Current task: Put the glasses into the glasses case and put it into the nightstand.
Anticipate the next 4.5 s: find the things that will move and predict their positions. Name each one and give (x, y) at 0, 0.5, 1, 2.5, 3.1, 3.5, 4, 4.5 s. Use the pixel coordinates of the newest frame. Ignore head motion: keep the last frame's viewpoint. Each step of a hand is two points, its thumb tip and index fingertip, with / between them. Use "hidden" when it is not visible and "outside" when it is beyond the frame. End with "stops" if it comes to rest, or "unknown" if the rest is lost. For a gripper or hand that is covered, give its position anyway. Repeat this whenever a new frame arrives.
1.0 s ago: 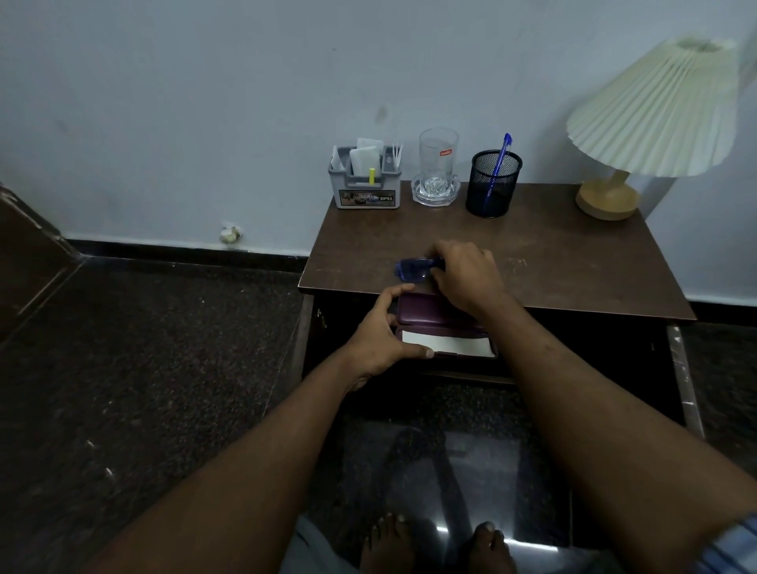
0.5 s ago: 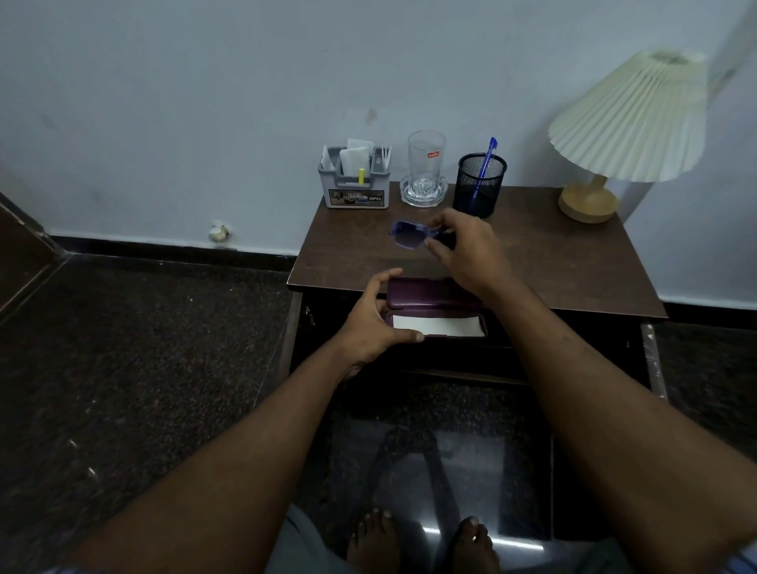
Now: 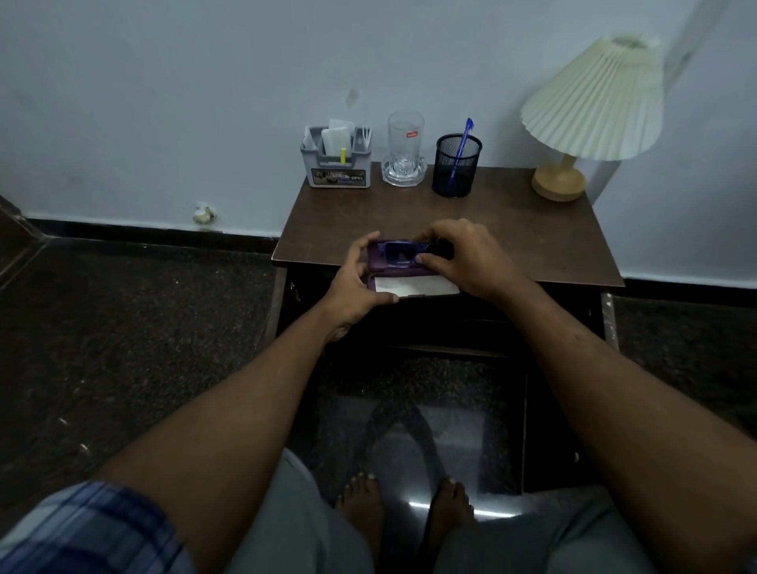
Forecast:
blue-tinted glasses: (418, 253) (418, 286) (422, 289) hidden hidden hidden hidden hidden
maroon glasses case: (412, 271) (416, 272) (424, 273) (435, 260) (445, 270) (490, 320) (504, 324) (496, 297)
left hand: (400, 305)/(381, 240) (408, 311)/(396, 244) (408, 308)/(395, 242) (405, 246)/(402, 253) (416, 273)/(407, 254) (460, 315)/(453, 307) (472, 326)/(466, 320) (467, 305)/(459, 305)
right hand: (421, 258)/(419, 243) (425, 290)/(421, 272) (447, 234)/(453, 239) (452, 238)/(455, 247) (466, 263)/(470, 250) (524, 316)/(523, 311) (538, 329)/(540, 328) (530, 301)/(528, 303)

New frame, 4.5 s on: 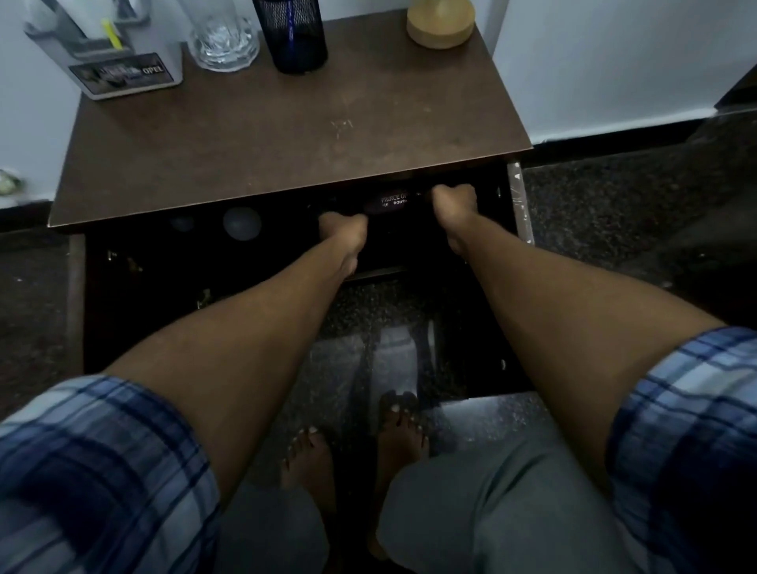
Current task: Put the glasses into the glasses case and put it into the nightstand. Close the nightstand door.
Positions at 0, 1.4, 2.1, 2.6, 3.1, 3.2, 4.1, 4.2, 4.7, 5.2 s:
brown wooden nightstand door: (118, 331) (124, 363) (167, 347) (187, 348) (216, 313) (216, 308) (231, 269) (231, 269) (232, 265) (226, 265)
brown wooden nightstand door: (503, 290) (515, 337) (478, 310) (456, 324) (441, 288) (437, 284) (412, 240) stops
left hand: (362, 220)/(355, 222) (128, 328)/(119, 325) (137, 394)/(157, 405) (191, 391)/(192, 413) (247, 327)/(254, 328) (254, 316)/(258, 314) (280, 239)/(285, 258) (281, 237)/(286, 254) (280, 220)/(279, 236) (279, 233)/(283, 245)
right hand: (433, 196)/(435, 198) (445, 287)/(481, 230) (484, 311)/(492, 339) (445, 348)/(444, 356) (404, 320)/(413, 339) (395, 313)/(402, 328) (341, 232)/(346, 257) (340, 231)/(343, 254) (336, 216)/(340, 239) (327, 221)/(337, 232)

